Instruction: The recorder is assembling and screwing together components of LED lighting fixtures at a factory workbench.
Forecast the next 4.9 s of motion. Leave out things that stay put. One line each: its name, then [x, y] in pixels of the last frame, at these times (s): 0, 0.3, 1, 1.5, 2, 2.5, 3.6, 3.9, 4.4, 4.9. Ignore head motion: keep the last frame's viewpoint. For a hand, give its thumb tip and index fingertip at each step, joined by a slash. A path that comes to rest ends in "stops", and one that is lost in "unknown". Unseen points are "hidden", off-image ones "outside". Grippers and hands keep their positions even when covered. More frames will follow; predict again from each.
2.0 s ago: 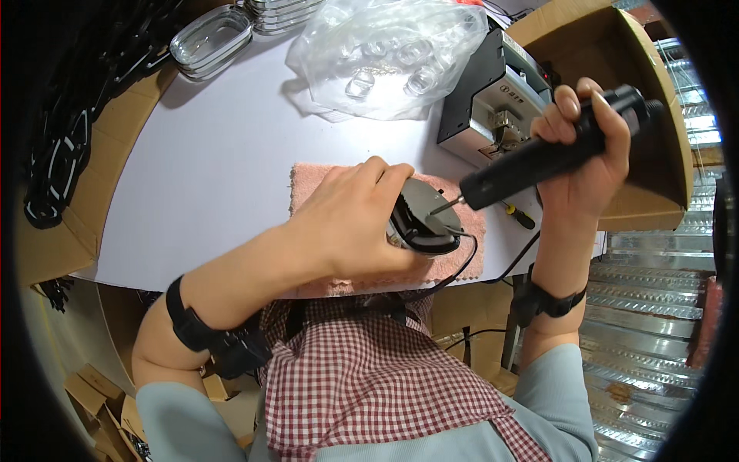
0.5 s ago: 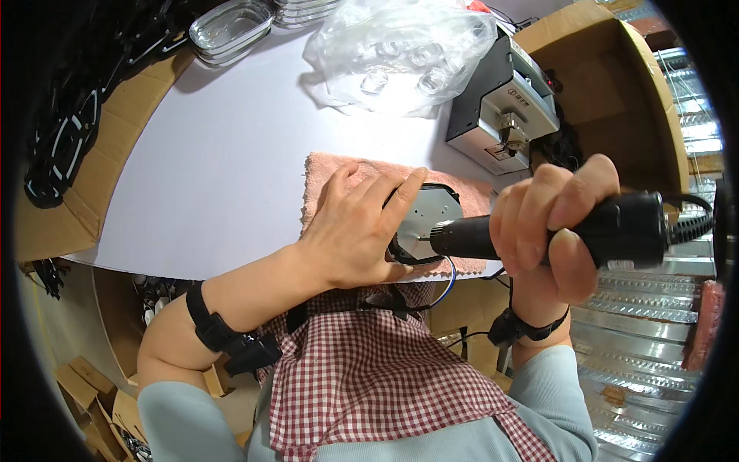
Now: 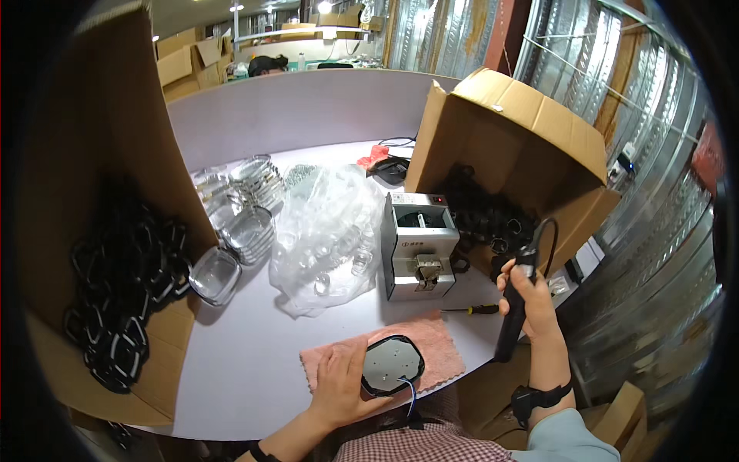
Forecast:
assembled black LED lamp with metal back and wire: [391, 365] [391, 360] [300, 450] outside hidden hidden hidden hidden hidden hidden
black electric screwdriver: [516, 303] [507, 284] [485, 251] [483, 261] [479, 277] stops
bundle of octagonal LED boards with wires: hidden hidden hidden hidden hidden hidden hidden hidden [312, 375] [307, 346]
left hand: [394, 399]/[366, 344] [395, 391]/[379, 344] [237, 433]/[262, 435] outside outside [106, 422]/[106, 422] unknown
right hand: [511, 267]/[508, 267] [489, 277]/[499, 255] [485, 247]/[488, 227] [463, 262]/[458, 246] [348, 361]/[335, 353] [303, 388]/[298, 388] [305, 403]/[294, 401] [271, 459]/[247, 434] [327, 372]/[314, 358] [344, 380]/[321, 358]

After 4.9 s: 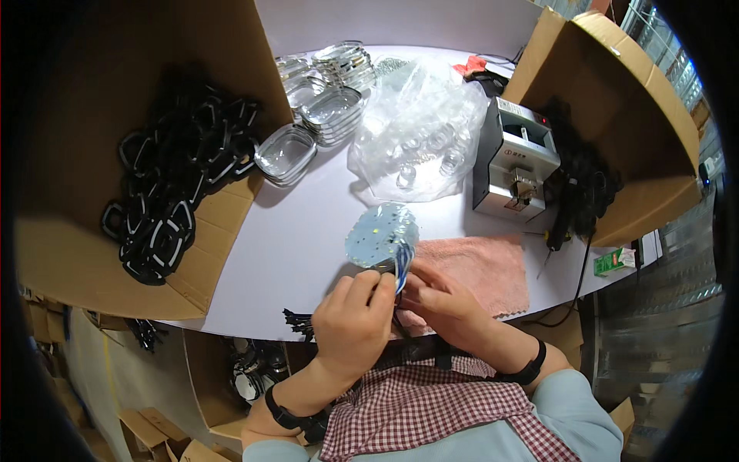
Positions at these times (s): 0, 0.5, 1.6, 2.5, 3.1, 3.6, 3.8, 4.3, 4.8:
bundle of octagonal LED boards with wires: [386, 245] [399, 249] [445, 233] [449, 231] [410, 276] [433, 217] [440, 216] [412, 275] [404, 267]
strip of clear plastic wrap: hidden hidden [395, 318] [340, 304] [248, 280] [241, 394] [273, 326] [247, 246] [354, 272]
left hand: [387, 302]/[392, 278] [394, 285]/[395, 266] [318, 366]/[327, 355] [242, 271]/[260, 286] [234, 269]/[241, 198] [256, 409]/[296, 414] [277, 333]/[295, 332] [259, 257]/[265, 216] [390, 288]/[383, 275]
right hand: [420, 290]/[395, 262] [421, 277]/[404, 263] [482, 245]/[459, 252] [480, 248]/[463, 229] [439, 301]/[425, 254] [456, 251]/[448, 212] [471, 240]/[460, 212] [454, 278]/[431, 254] [436, 283]/[424, 253]

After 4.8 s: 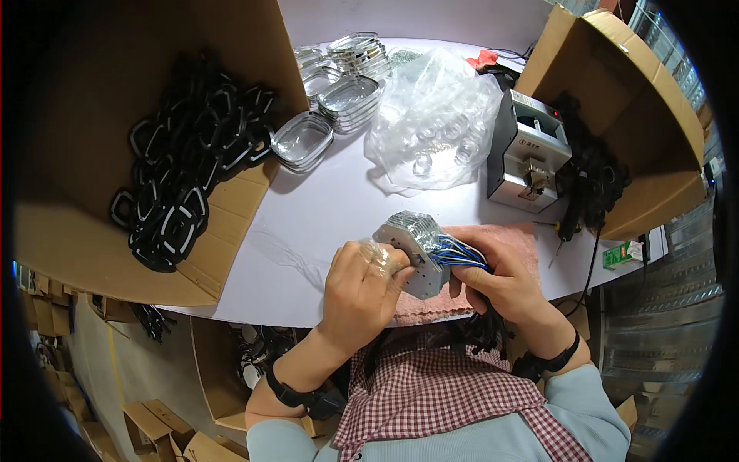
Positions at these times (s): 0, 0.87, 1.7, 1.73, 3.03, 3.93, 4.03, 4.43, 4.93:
bundle of octagonal LED boards with wires: [420, 253] [420, 255] [450, 237] [451, 235] [455, 241] [468, 228] [468, 239] [462, 239] [443, 260]
strip of clear plastic wrap: [372, 256] [325, 251] [367, 238] [368, 239] [393, 216] [400, 237] [392, 259] [268, 231] [244, 264]
left hand: [408, 273]/[401, 260] [365, 262]/[351, 230] [398, 242]/[401, 228] [400, 245]/[401, 231] [436, 225]/[424, 212] [434, 256]/[428, 251] [407, 263]/[406, 260] [290, 246]/[288, 228] [191, 244]/[221, 270]
right hand: [453, 268]/[440, 239] [458, 272]/[444, 245] [438, 278]/[428, 258] [441, 277]/[430, 262] [446, 286]/[429, 279] [464, 274]/[458, 282] [479, 281]/[458, 275] [475, 273]/[466, 229] [472, 272]/[459, 234]

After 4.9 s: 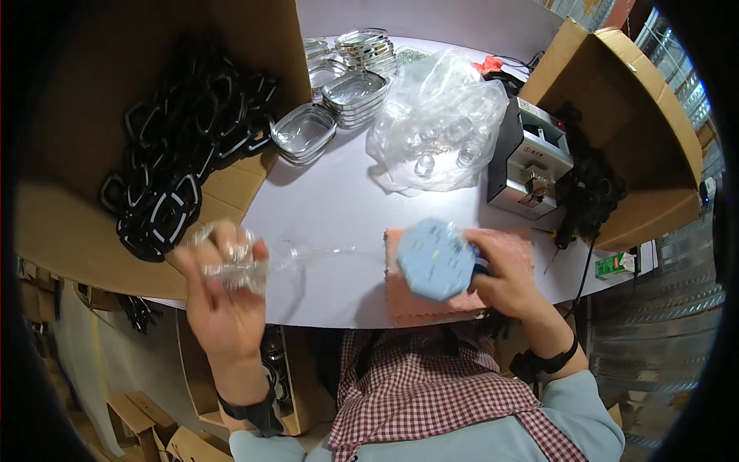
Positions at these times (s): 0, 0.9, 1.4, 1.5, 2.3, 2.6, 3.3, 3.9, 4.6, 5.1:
bundle of octagonal LED boards with wires: [440, 262] [445, 313] [466, 279] [466, 274] [340, 230] [281, 236] [319, 208] [293, 237] [299, 228] [300, 236]
strip of clear plastic wrap: [237, 261] [219, 187] [336, 183] [370, 201] [264, 338] [294, 346] [255, 267] hidden hidden [176, 198]
left hand: [180, 238]/[211, 267] [170, 175]/[227, 165] [364, 207]/[351, 169] [383, 245]/[377, 198] [269, 332]/[269, 336] [291, 310]/[296, 308] [271, 260]/[272, 265] [271, 234]/[285, 218] [278, 209]/[271, 198] [188, 200]/[184, 199]
right hand: [468, 275]/[457, 237] [477, 324]/[451, 296] [501, 295]/[480, 270] [502, 291]/[482, 264] [365, 251]/[358, 254] [302, 238]/[306, 250] [308, 233]/[293, 254] [294, 260]/[287, 272] [308, 233]/[299, 236] [326, 268]/[336, 256]

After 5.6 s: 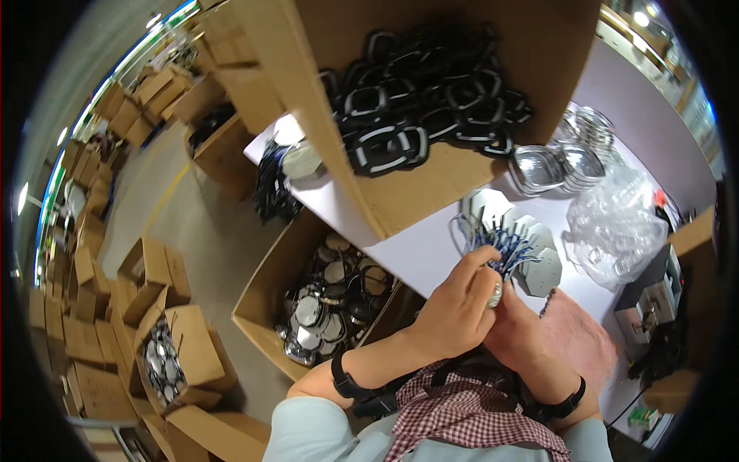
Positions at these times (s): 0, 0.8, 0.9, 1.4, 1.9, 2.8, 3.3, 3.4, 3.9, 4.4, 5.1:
left hand: [490, 302]/[497, 285] [343, 293]/[351, 310] [319, 296]/[326, 314] [226, 199]/[231, 201] [473, 306]/[483, 294] [578, 209]/[578, 197] [566, 161]/[560, 153] [558, 160]/[553, 155] [582, 168]/[571, 140] [558, 187]/[574, 171] [572, 178]/[558, 150]
right hand: [511, 282]/[469, 275] [536, 310]/[510, 302] [567, 300]/[541, 293] [578, 314]/[560, 302] [578, 333]/[575, 316] [648, 338]/[651, 328] [662, 296]/[660, 282] [664, 256]/[661, 247] [599, 113]/[611, 117] [595, 135]/[596, 126] [591, 140]/[592, 130]

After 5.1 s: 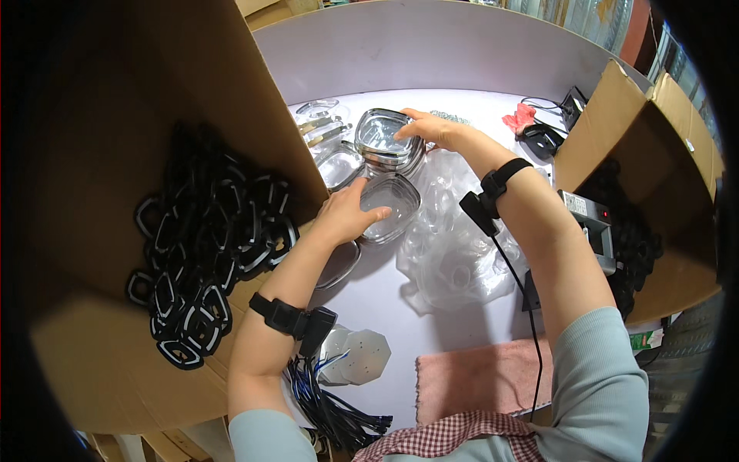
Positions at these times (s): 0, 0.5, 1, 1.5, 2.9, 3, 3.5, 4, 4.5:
tall stack of clear chrome-rimmed lens covers: [389, 142] [378, 194] [376, 210] stops
stack of clear chrome-rimmed lens covers: [387, 208] [392, 279] [388, 288] [387, 297] stops
single clear chrome-rimmed lens cover: hidden hidden hidden hidden [503, 366] [502, 365] [503, 366] [499, 368] [491, 374]
black plastic bezel with white ring: hidden hidden hidden hidden hidden hidden [230, 348] [236, 340] [423, 397]
left hand: [387, 209]/[360, 181] [382, 283]/[363, 248] [360, 279]/[347, 259] [357, 265]/[347, 257] [240, 311]/[235, 299] [212, 309]/[206, 297] [212, 318]/[196, 303] [241, 346]/[206, 324] [425, 405]/[408, 373]
right hand: [393, 137]/[396, 115] [381, 189]/[375, 169] [426, 211]/[420, 163] [542, 372]/[538, 341] [523, 354]/[526, 343] [522, 353]/[526, 341] [521, 354]/[524, 346] stops

